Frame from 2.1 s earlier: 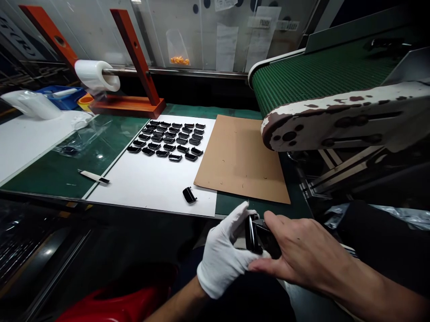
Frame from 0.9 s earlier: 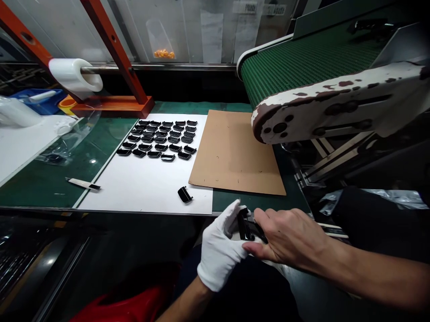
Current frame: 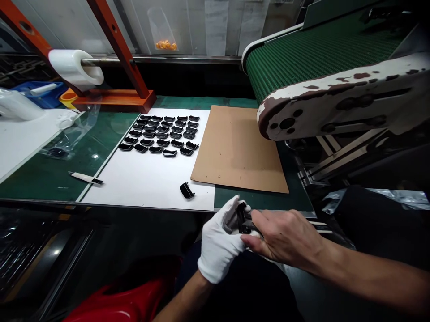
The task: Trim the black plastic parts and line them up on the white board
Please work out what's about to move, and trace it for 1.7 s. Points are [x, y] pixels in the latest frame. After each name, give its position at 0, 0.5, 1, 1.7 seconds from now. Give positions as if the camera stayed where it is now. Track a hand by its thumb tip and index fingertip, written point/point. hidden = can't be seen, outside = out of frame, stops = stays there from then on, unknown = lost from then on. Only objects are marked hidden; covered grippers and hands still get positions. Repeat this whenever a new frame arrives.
right hand: [243, 238]/[260, 229] [242, 252]/[262, 230] [253, 258]/[258, 238] [250, 252]/[254, 232]

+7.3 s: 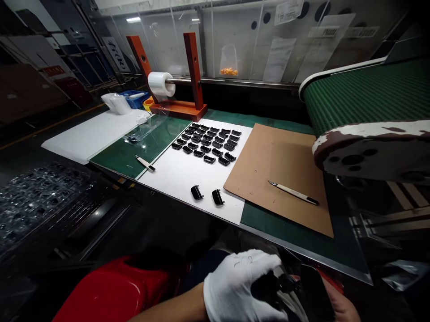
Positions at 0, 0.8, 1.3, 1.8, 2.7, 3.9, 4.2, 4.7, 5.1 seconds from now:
glossy black plastic part: [267, 287] [265, 278] [264, 274] [262, 193] stops
glossy black plastic part: [315, 292] hidden hidden [308, 259] [296, 254] [273, 304] [268, 284] [259, 255] [253, 235]
left hand: outside/[288, 268] outside/[279, 273] [263, 289]/[270, 275] [268, 202]/[266, 187] [272, 265]/[287, 240] [279, 317]/[291, 289] [264, 282]/[279, 276] [280, 268]/[299, 260] [260, 251]/[261, 216]

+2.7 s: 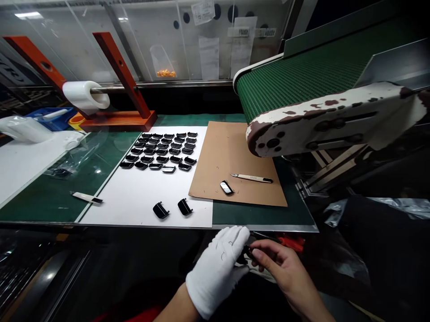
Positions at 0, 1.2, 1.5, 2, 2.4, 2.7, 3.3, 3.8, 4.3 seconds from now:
glossy black plastic part: [259, 240] [248, 299] [240, 282] [227, 258] [218, 240] [208, 245] [192, 245] [205, 252] [219, 266]
white-handled trimming knife: [252, 178] [252, 178] [252, 178] [252, 178] [252, 178] [248, 179] [258, 183] [242, 223] [237, 240]
left hand: [243, 259]/[248, 231] [253, 312]/[258, 277] [243, 276]/[255, 263] [253, 256]/[266, 241] [228, 252]/[221, 218] [222, 259]/[209, 220] [208, 256]/[188, 215] [220, 262]/[203, 220] [240, 292]/[219, 226]
right hand: [253, 250]/[248, 248] [256, 280]/[248, 284] [264, 277]/[254, 283] [280, 274]/[273, 275] unknown

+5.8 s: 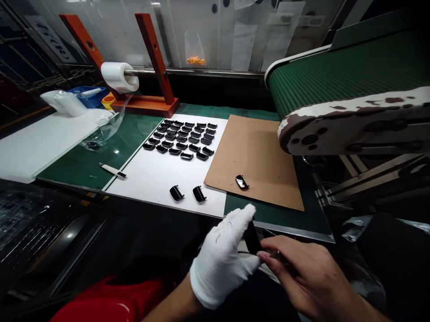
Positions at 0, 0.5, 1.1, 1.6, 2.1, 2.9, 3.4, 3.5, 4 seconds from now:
glossy black plastic part: [242, 182] [244, 183] [260, 203] [282, 248] [278, 246] [283, 250] [282, 252] [281, 252] [277, 248]
glossy black plastic part: [252, 238] hidden hidden [273, 247] [270, 245] [274, 247] [274, 248] [273, 248] [268, 244]
white-handled trimming knife: [275, 255] [308, 247] [338, 240] [290, 234] [286, 231] [287, 235] [287, 237] [286, 237] [282, 237]
left hand: [263, 253]/[256, 209] [252, 196]/[245, 169] [274, 222]/[259, 177] [299, 296]/[273, 206] [299, 287]/[272, 206] [302, 286]/[274, 214] [299, 284]/[276, 217] [296, 280]/[273, 216] [293, 278]/[267, 215]

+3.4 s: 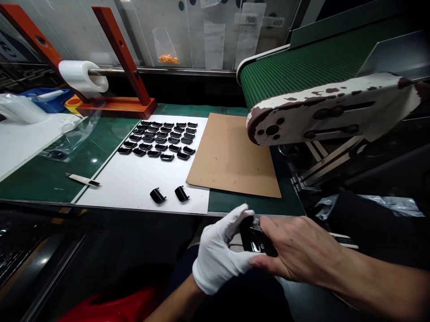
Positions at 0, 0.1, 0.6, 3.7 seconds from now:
white-handled trimming knife: [259, 224] [259, 224] [255, 225] [239, 178]
left hand: [267, 264]/[246, 207] [265, 261]/[245, 206] [262, 260]/[241, 206] [146, 265]/[129, 251]
right hand: [250, 263]/[265, 237] [250, 264]/[264, 237] [246, 257]/[262, 239] [226, 288]/[217, 289]

